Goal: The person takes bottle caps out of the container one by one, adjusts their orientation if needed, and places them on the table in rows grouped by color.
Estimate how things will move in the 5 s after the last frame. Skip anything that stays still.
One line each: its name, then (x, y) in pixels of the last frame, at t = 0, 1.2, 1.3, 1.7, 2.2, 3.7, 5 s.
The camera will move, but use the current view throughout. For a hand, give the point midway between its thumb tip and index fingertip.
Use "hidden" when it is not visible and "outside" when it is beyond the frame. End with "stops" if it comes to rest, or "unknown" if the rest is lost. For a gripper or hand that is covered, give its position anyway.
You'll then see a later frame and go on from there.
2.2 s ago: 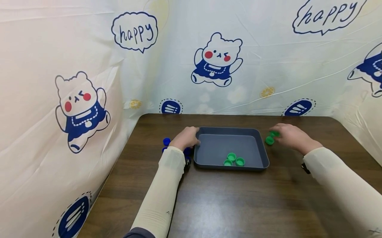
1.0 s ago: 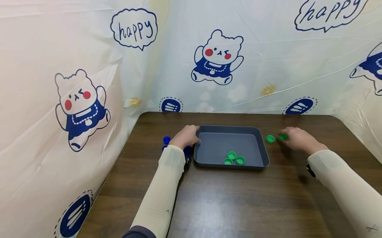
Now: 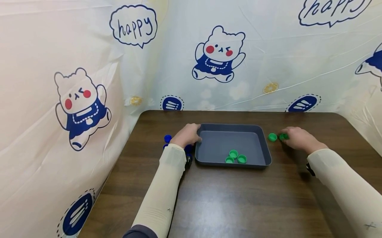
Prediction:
right hand: (276, 138) (266, 128) (263, 129) (250, 133) (239, 141) (224, 154) (225, 156)

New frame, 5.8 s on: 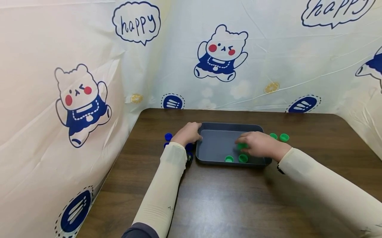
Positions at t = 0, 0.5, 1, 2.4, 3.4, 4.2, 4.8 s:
green bottle cap: (242, 146) (247, 143) (254, 139) (278, 132) (291, 132) (296, 134) (299, 136)
right hand: (233, 149) (238, 145) (244, 140) (269, 133) (284, 134) (288, 136) (291, 138)

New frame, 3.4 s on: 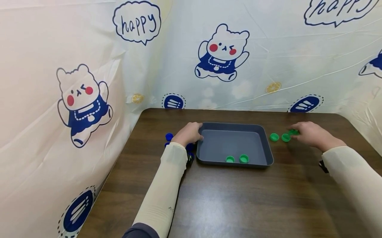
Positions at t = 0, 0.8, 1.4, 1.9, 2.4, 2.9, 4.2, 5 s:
green bottle cap: (293, 132) (298, 134) (301, 136) stops
right hand: (286, 134) (289, 136) (293, 138) (292, 138) (291, 139) (291, 139) (292, 133) (276, 132)

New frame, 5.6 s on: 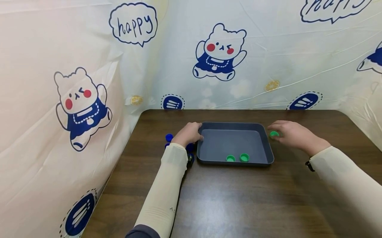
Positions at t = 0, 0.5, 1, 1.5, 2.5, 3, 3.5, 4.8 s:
green bottle cap: (244, 157) (244, 157) (244, 157) (244, 157) (244, 157) (244, 157) (244, 156) (253, 149)
right hand: (265, 134) (258, 139) (253, 144) (249, 149) (241, 157) (239, 158) (238, 158) (246, 150)

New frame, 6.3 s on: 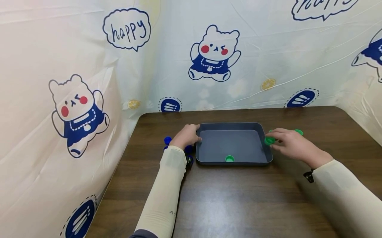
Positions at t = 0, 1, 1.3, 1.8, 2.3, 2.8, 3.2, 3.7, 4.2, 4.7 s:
green bottle cap: (269, 141) (277, 142) (278, 143) (277, 144) stops
right hand: (264, 142) (271, 144) (272, 144) (272, 146) (271, 147) (271, 147) (271, 147) (271, 148) (274, 145) (269, 140)

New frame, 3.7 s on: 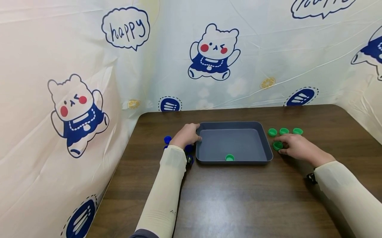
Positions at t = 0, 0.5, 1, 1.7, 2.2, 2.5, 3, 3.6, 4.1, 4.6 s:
right hand: (271, 147) (274, 143) (269, 139) (258, 141) (249, 144) (244, 148) (238, 152) (230, 154) (224, 157) (224, 158)

